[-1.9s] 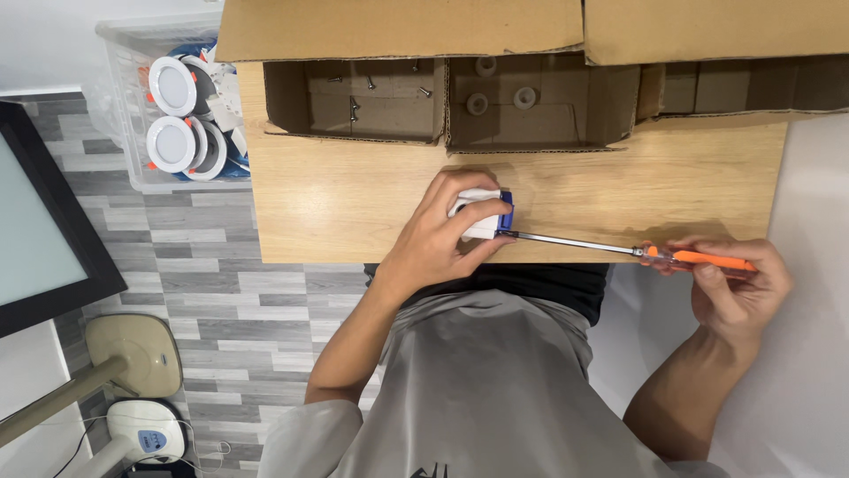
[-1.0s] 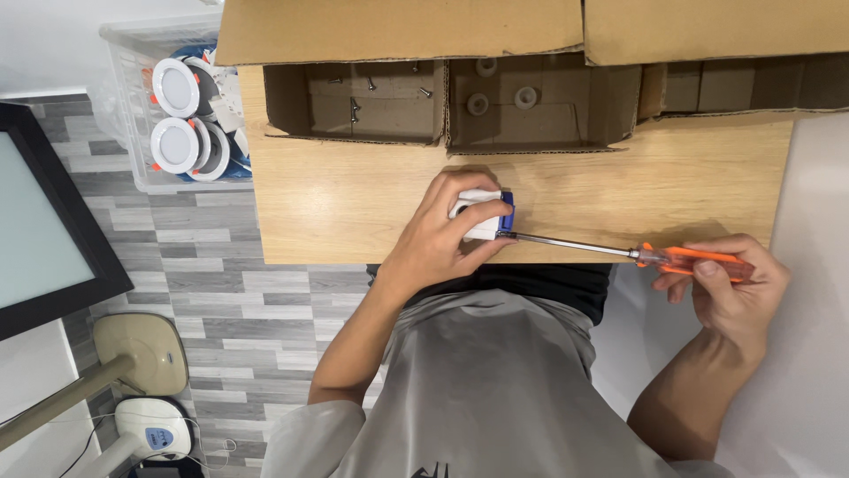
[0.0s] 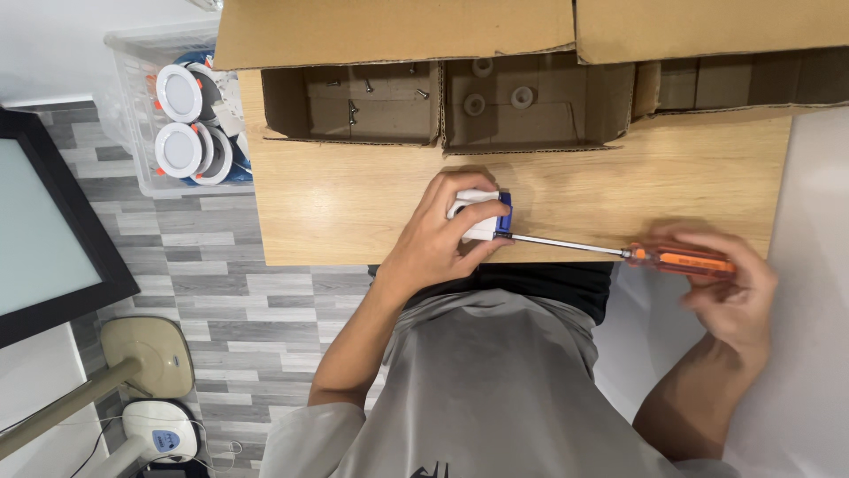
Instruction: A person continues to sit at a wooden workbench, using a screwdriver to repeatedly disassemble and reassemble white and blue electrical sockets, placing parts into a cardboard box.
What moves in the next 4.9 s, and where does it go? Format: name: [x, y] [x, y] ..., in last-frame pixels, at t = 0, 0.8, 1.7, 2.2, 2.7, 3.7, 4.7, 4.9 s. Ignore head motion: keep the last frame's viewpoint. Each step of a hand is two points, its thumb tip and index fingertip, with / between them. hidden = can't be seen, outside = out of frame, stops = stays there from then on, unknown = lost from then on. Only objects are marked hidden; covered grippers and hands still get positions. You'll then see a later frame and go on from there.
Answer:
left hand: [511, 237]/[505, 209] [511, 235]/[504, 209] [511, 234]/[504, 209] [511, 233]/[505, 208] [508, 229]/[504, 206] [504, 229]/[500, 198] stops
right hand: [688, 266]/[675, 249] [698, 249]/[669, 254] [689, 243]/[671, 250] [669, 291]/[689, 255] [670, 274]/[684, 263] [669, 289]/[693, 273] [675, 266]/[674, 252] [679, 277]/[684, 263]

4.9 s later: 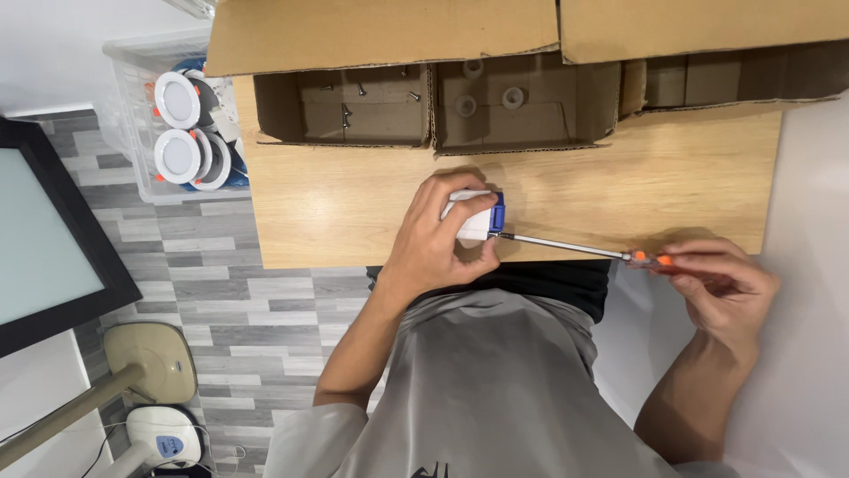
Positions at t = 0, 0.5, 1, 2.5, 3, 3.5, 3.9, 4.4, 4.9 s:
orange-handled screwdriver: [626, 256] [646, 264] [659, 256] [630, 252] [629, 255] [623, 257] stops
left hand: [493, 233]/[492, 199] [506, 242]/[501, 241] [393, 143]/[376, 129] [483, 237]/[492, 225] [479, 237]/[502, 217] [504, 249]/[503, 218] stops
right hand: [674, 276]/[679, 262] [699, 287]/[706, 275] [707, 287]/[721, 267] [710, 269]/[706, 255] [705, 270]/[699, 255] [692, 262]/[681, 253] [661, 281]/[680, 260] [673, 262]/[672, 252] [685, 253]/[662, 252]

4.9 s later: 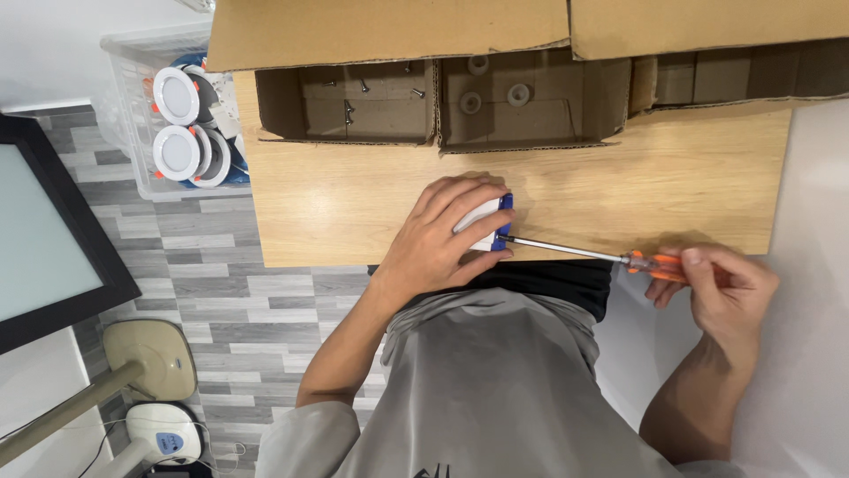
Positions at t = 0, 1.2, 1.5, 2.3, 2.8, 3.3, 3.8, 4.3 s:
orange-handled screwdriver: [624, 260] [632, 256] [627, 258] [626, 260] [630, 258] [629, 251] [632, 254] [642, 261]
white and blue electrical socket: [484, 220] [484, 220] [484, 219] [484, 219] [485, 220] [484, 227] [483, 241] [486, 253]
left hand: [513, 248]/[510, 215] [510, 248]/[509, 216] [501, 243]/[509, 217] [494, 238]/[508, 216] [492, 237]/[507, 217] [495, 240]/[506, 223] [498, 249]/[508, 233] [511, 253]/[513, 247]
right hand: [691, 252]/[667, 251] [670, 277]/[690, 262] [684, 253]/[670, 250] [677, 260]/[677, 258] [696, 289]/[687, 253] [672, 274]/[690, 262] [678, 268]/[681, 257] [681, 291]/[700, 282]

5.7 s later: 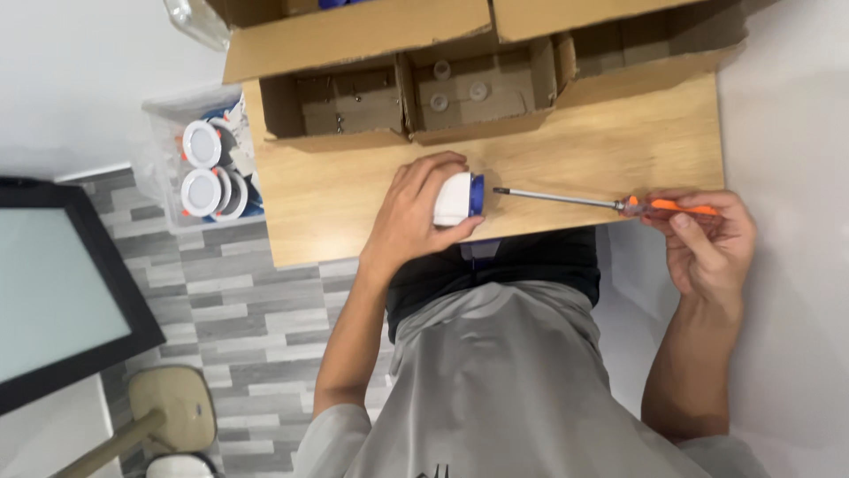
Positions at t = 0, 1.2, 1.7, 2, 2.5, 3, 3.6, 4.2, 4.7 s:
orange-handled screwdriver: [618, 204] [613, 223] [606, 222] stops
left hand: [481, 218]/[463, 172] [485, 210]/[481, 192] [479, 208]/[492, 193] stops
right hand: [675, 219]/[684, 208] [677, 227]/[683, 216] [660, 226]/[659, 213] [646, 245]/[660, 225] [646, 233]/[651, 220] [644, 225]/[643, 214] [651, 221]/[650, 210] [652, 218]/[648, 212] [653, 207]/[643, 211]

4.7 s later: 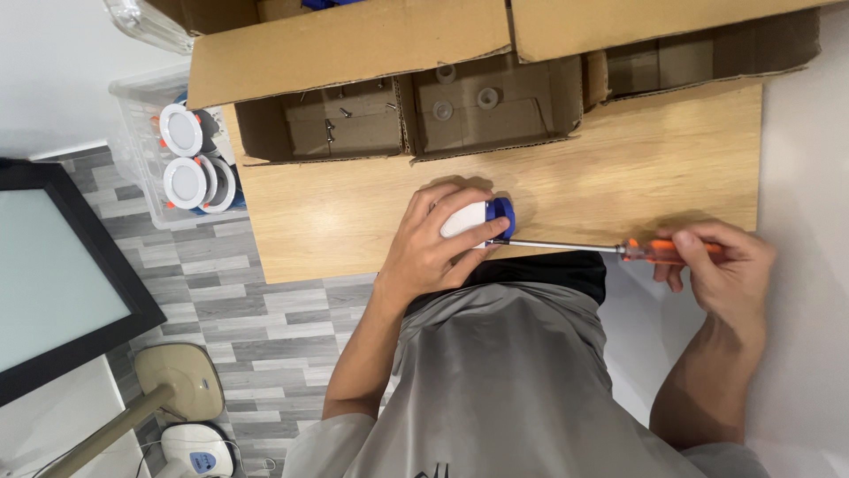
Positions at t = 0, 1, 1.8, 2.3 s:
right hand: [679, 231]/[666, 233] [682, 270]/[679, 230] [678, 236]/[671, 233] [672, 263]/[695, 256]

